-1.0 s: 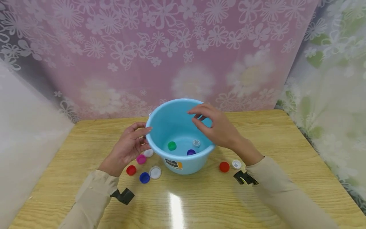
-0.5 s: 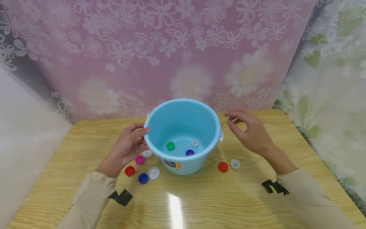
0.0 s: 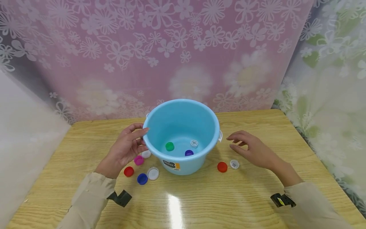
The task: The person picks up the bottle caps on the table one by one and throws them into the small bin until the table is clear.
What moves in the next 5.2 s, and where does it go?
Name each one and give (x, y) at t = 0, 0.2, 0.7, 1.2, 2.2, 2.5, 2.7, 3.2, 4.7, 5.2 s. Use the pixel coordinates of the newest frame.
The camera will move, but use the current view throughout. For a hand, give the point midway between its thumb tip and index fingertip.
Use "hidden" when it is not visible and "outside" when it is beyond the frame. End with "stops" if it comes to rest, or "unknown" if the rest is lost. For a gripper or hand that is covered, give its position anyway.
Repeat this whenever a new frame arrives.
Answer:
small white bottle cap: (234, 164) (234, 164) (234, 164) (234, 165) (235, 164) (238, 153) (242, 142) (237, 118) (188, 111) (185, 113)
right hand: (233, 143) (232, 153) (232, 165) (234, 166) (234, 163) (239, 153) (242, 142) (240, 119) (190, 112) (185, 114)

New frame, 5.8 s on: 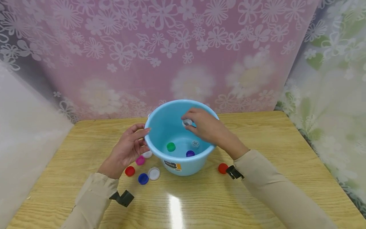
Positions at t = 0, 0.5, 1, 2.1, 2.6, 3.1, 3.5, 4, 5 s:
right hand: (186, 125) (188, 126) (188, 127) (187, 123) (196, 115) (225, 119) (232, 143) (225, 165) (225, 171)

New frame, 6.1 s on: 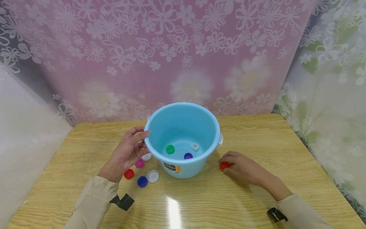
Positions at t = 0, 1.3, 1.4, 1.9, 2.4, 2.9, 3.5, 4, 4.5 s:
red bottle cap: (225, 166) (233, 111) (228, 109) (207, 106) (195, 111) (186, 117) (181, 119) (179, 121) (179, 122)
right hand: (225, 168) (234, 113) (229, 111) (209, 107) (196, 113) (186, 118) (181, 121) stops

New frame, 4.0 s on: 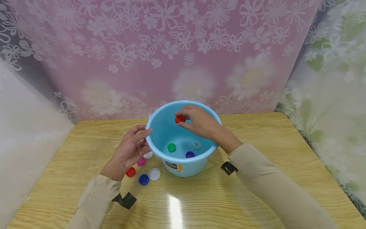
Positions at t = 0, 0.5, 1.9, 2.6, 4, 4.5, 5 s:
red bottle cap: (181, 119) (181, 120) (186, 141) stops
left hand: (154, 128) (154, 129) (153, 128) (153, 128) (154, 127) (146, 130) (129, 142)
right hand: (181, 121) (181, 121) (220, 102) (217, 115) (218, 122) stops

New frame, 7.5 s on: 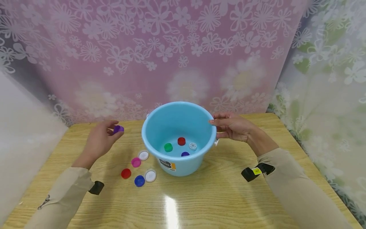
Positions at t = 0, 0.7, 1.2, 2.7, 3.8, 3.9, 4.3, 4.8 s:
purple bottle cap: (118, 130) (142, 114) (156, 114) (169, 127) (173, 140) stops
left hand: (126, 128) (149, 114) (163, 114) (178, 130) (177, 126) (177, 126) (176, 122) (149, 107)

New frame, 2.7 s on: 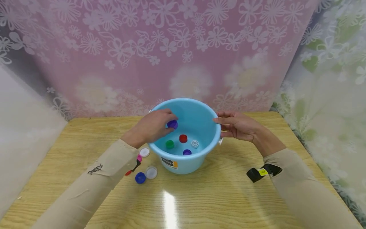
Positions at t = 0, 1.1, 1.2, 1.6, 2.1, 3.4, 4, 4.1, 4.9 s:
purple bottle cap: (172, 125) (175, 138) stops
red bottle cap: (128, 173) (128, 173) (128, 173) (128, 173) (128, 173) (127, 170) (123, 168) (122, 168) (116, 155)
left hand: (181, 127) (180, 124) (180, 124) (179, 119) (152, 103) (132, 167) (132, 170) (132, 170) (125, 156)

